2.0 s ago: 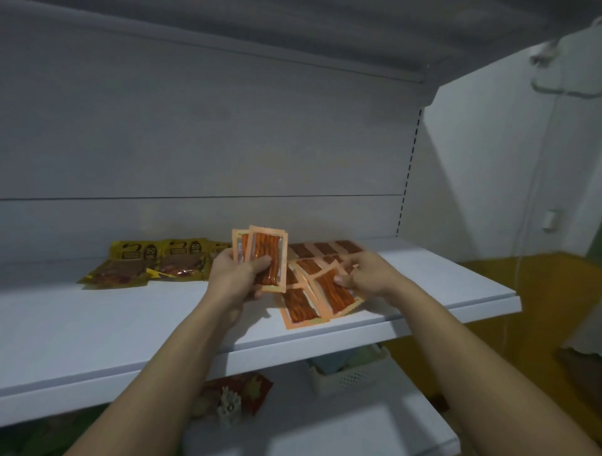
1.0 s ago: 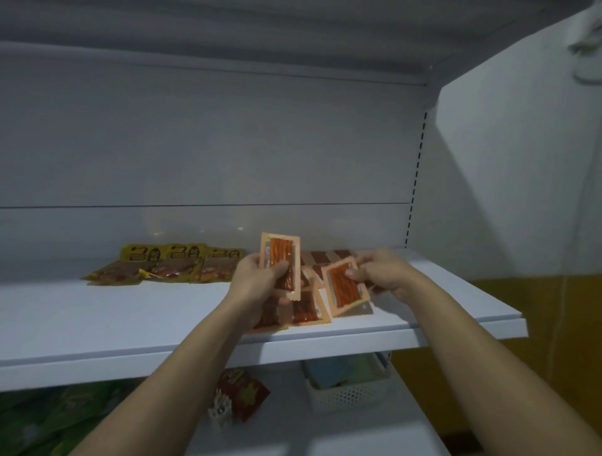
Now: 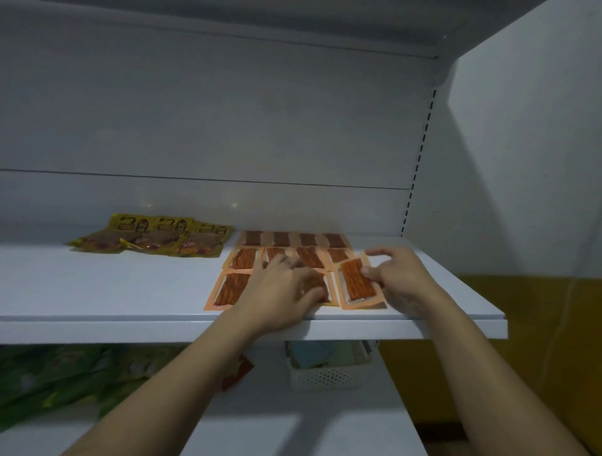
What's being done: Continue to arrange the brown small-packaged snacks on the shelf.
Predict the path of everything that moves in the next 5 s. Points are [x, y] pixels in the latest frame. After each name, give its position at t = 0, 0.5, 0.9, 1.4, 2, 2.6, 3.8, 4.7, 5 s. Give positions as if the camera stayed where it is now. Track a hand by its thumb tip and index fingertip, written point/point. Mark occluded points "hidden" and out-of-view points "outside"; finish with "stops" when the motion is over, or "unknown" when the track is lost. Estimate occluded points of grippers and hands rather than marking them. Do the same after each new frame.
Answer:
orange-edged brown snack packet: [357, 280] [360, 287] [353, 285] [344, 285] [344, 285] [344, 285] hidden hidden hidden
left hand: [324, 285]/[322, 272] [327, 294]/[331, 285] [327, 295]/[333, 285] [242, 261]/[254, 259] [252, 262]/[255, 257] [251, 297]/[265, 271] [189, 261]/[192, 237] outside outside
right hand: [362, 267]/[362, 252] [350, 280]/[348, 275] [353, 278]/[350, 271] [303, 262]/[298, 254] [260, 263]/[267, 264] [317, 275]/[311, 257] [214, 244]/[226, 219] outside outside

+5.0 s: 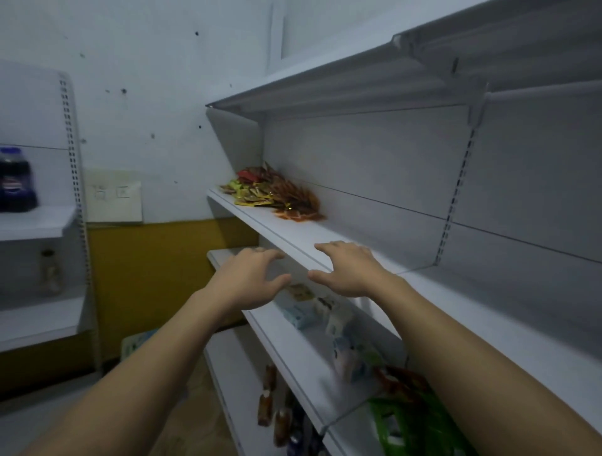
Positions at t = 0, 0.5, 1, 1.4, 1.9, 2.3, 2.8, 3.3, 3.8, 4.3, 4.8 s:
bunch of orange-edged brown snack packets: hidden hidden [290, 192] [290, 192] [286, 189] [291, 191] [305, 182] [332, 199] [327, 219] stops
left hand: [293, 275]/[286, 251] [252, 229]/[249, 217] [264, 215]/[264, 207] [270, 204]/[271, 199] [273, 185]/[277, 181] [273, 189]/[276, 185] [290, 194]/[293, 179] [325, 203]/[336, 196] [321, 198]/[324, 206] [318, 198]/[325, 208] [318, 211]/[328, 209]
right hand: [306, 269]/[314, 240] [261, 223]/[270, 208] [278, 216]/[286, 204] [280, 207]/[291, 200] [282, 196]/[293, 184] [290, 198]/[297, 188] [300, 181]/[304, 178] [319, 188]/[318, 192] [325, 216]/[336, 220] [321, 215]/[331, 202] [324, 213]/[326, 212]

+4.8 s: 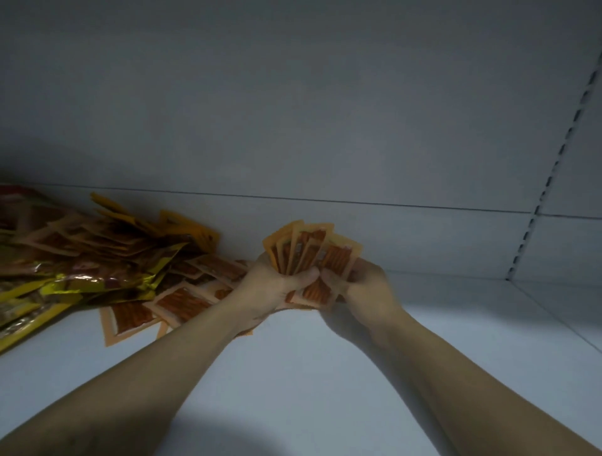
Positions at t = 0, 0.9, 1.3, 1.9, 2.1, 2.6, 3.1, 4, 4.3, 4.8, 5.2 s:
bunch of orange-edged brown snack packets: [310, 263] [311, 261] [314, 263] [310, 267] [310, 266] [326, 262] [322, 255] outside outside hidden hidden
left hand: [322, 273]/[318, 251] [308, 276]/[309, 255] [303, 284]/[306, 257] [309, 285]/[314, 258] [310, 285]/[310, 261] [319, 282]/[314, 250] [311, 272]/[307, 257] outside unknown
right hand: [319, 269]/[319, 263] [326, 265]/[327, 256] [332, 261]/[332, 253] [322, 263]/[328, 270] [326, 274]/[331, 272] [334, 277]/[339, 280] [331, 267]/[343, 273] outside unknown

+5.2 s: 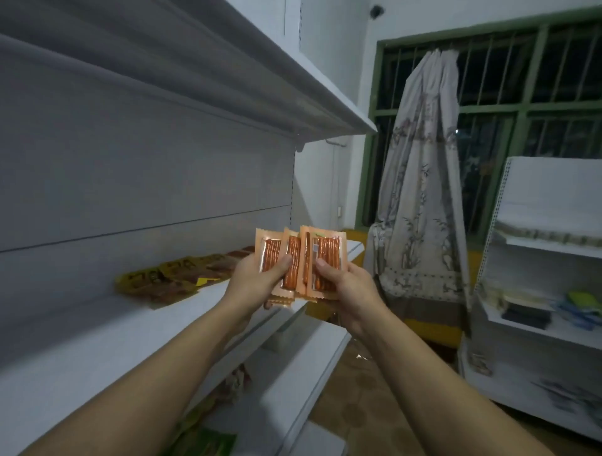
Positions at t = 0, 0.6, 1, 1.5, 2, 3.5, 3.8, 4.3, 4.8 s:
bunch of orange-edged brown snack packets: [300, 264] [297, 228] [292, 218] [291, 204] [246, 240] [248, 227] [243, 223] [253, 230] [263, 231]
orange-edged brown snack packet: hidden hidden hidden hidden [262, 234] [246, 254] stops
orange-edged brown snack packet: hidden hidden hidden hidden hidden [262, 216] [266, 235] [263, 247] [281, 237]
left hand: [290, 254]/[292, 260] [265, 231]/[271, 236] [277, 207]/[293, 221] [299, 204]/[294, 204] [255, 236]/[249, 239] [255, 226]/[255, 225] [249, 223]/[245, 224] [258, 230]/[254, 231] [268, 231]/[270, 230]
right hand: [318, 260]/[312, 260] [314, 220]/[313, 221] [296, 212]/[295, 215] [292, 199]/[296, 209] [264, 234]/[266, 234] [254, 215]/[265, 220] [260, 236]/[265, 237] [257, 245]/[262, 246] [272, 228]/[280, 231]

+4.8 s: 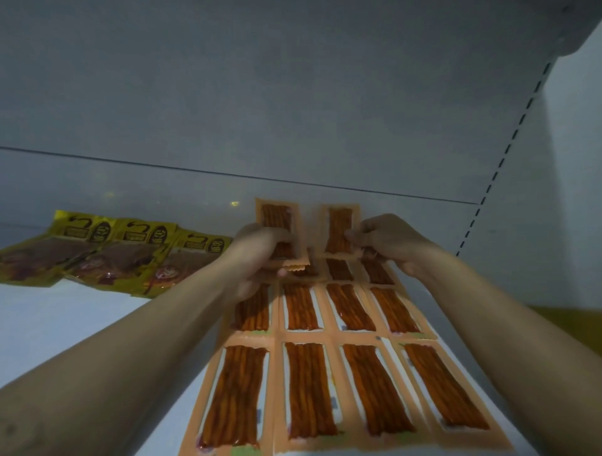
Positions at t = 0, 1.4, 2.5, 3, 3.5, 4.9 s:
bunch of orange-edged brown snack packets: [280, 231] [312, 249] [272, 263] [267, 309] [260, 308] [258, 315]
orange-edged brown snack packet: [340, 230] [334, 264] stops
orange-edged brown snack packet: hidden hidden [322, 278] [308, 304] stops
left hand: [296, 237]/[302, 236] [311, 261]/[319, 249] [258, 241]/[253, 249] [271, 306]/[271, 278] [268, 325]/[265, 277] [304, 271]/[310, 266]
right hand: [343, 234]/[355, 249] [383, 255]/[388, 263] [321, 265]/[323, 262] [303, 288]/[302, 275] [293, 304]/[288, 280] [339, 268]/[332, 259]

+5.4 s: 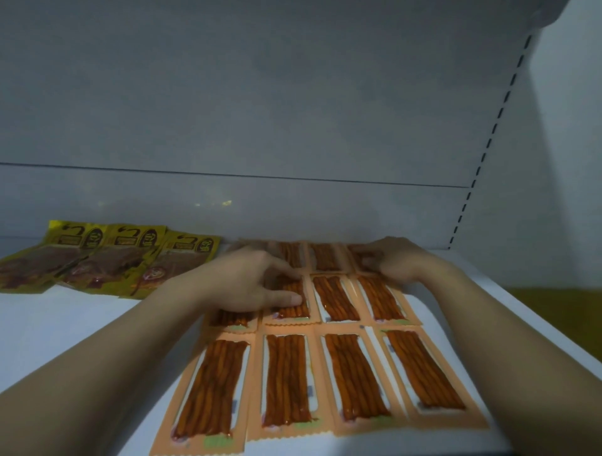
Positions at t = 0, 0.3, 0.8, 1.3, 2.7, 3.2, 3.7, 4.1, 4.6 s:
left hand: [302, 296]/[305, 270] [300, 292]/[308, 270] [273, 267]/[277, 244] [255, 314]/[260, 278] unknown
right hand: [362, 258]/[351, 247] [361, 256]/[350, 247] [341, 242]/[337, 228] [284, 309]/[276, 279] unknown

